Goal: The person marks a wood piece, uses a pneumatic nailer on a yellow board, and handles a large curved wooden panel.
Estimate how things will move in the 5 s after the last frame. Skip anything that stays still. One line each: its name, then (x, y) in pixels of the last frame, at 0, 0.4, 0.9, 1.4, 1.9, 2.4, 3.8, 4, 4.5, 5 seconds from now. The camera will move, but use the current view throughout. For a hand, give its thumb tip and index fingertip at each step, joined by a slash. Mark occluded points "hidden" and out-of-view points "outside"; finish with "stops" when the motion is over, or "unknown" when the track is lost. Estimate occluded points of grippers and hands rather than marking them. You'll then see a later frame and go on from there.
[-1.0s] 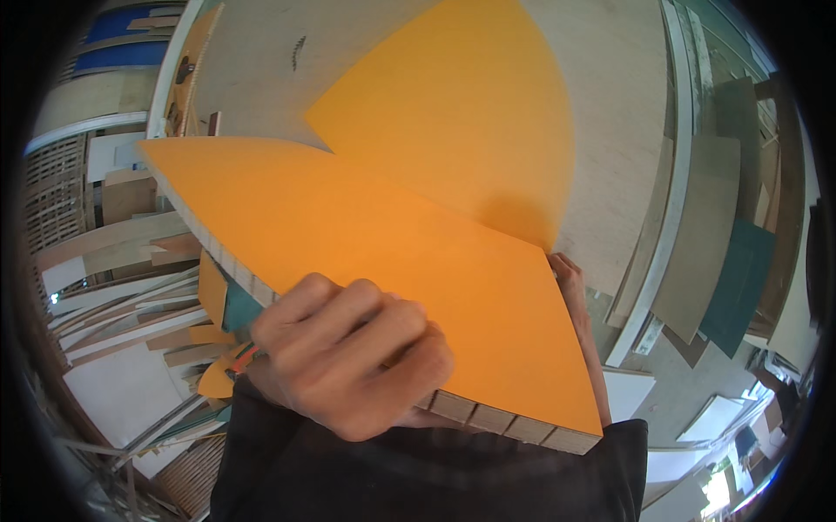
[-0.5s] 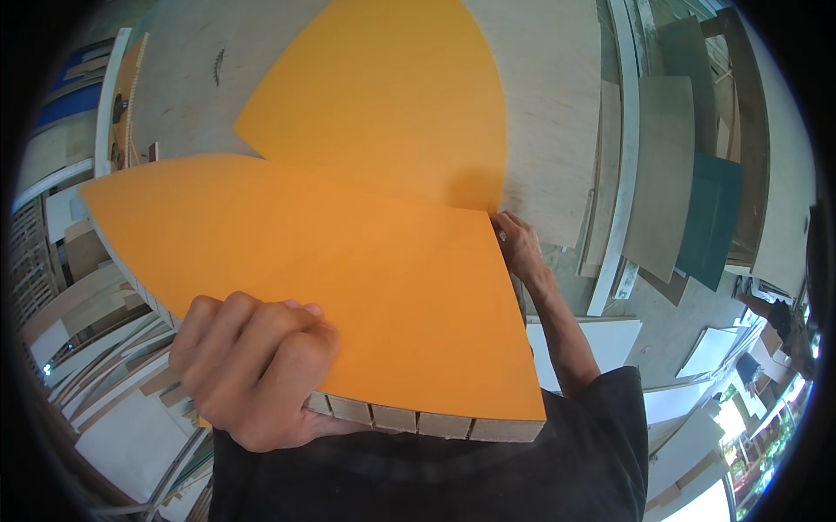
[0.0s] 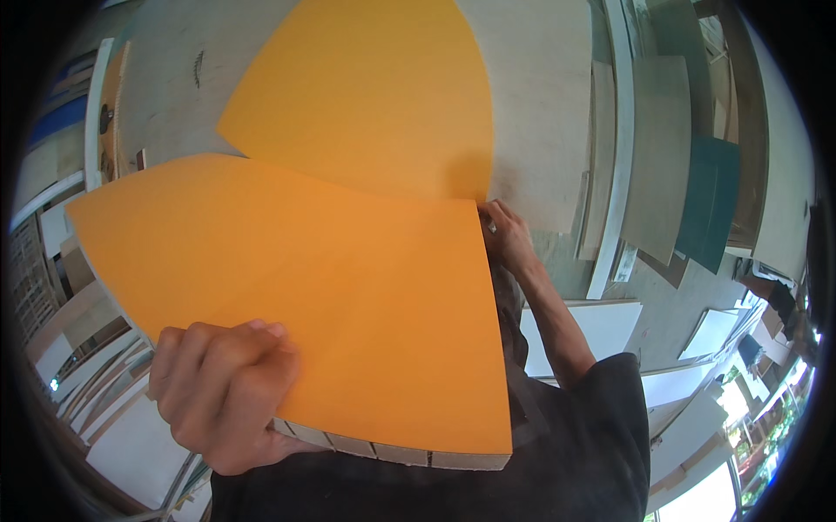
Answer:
large yellow-faced kerf-cut wooden panel: (313, 287) (340, 300) (362, 308) (360, 314) (361, 329) (349, 323) (341, 345) (309, 349) (246, 228) (250, 256)
left hand: (357, 387)/(271, 354) (373, 385)/(277, 348) (384, 370)/(276, 345) (401, 396)/(270, 348) (404, 409)/(272, 354) (372, 378)/(276, 356) (396, 384)/(279, 335) (406, 361)/(303, 333) (71, 307)/(72, 287) (87, 176)/(93, 169)
right hand: (478, 218)/(478, 207) (476, 212)/(476, 198) (475, 212)/(472, 198) (475, 211)/(473, 197) (476, 210)/(472, 197) (477, 212)/(483, 196) (479, 229)/(479, 191) (485, 374)/(512, 202) (487, 393)/(518, 254) (494, 403)/(513, 263)

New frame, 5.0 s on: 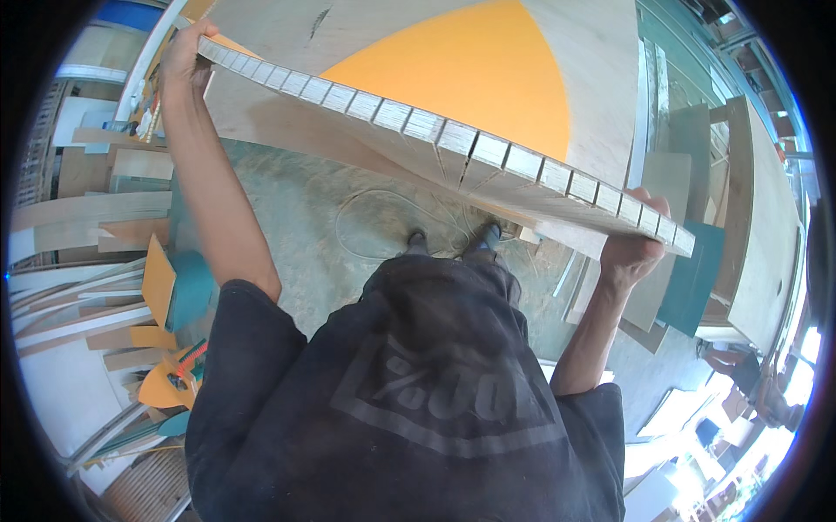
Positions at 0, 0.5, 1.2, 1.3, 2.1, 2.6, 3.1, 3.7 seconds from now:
large yellow-faced kerf-cut wooden panel: (431, 150) (421, 143) (420, 127) (416, 129) (443, 135) (455, 144) (447, 148) (421, 149)
left hand: (212, 21)/(215, 23) outside outside outside outside outside outside outside
right hand: (656, 256)/(627, 213) (658, 253)/(630, 212) (678, 249)/(668, 194) (682, 250)/(669, 194) (686, 260)/(670, 199) (661, 255)/(635, 198) (659, 254)/(627, 205) (622, 251)/(607, 208)

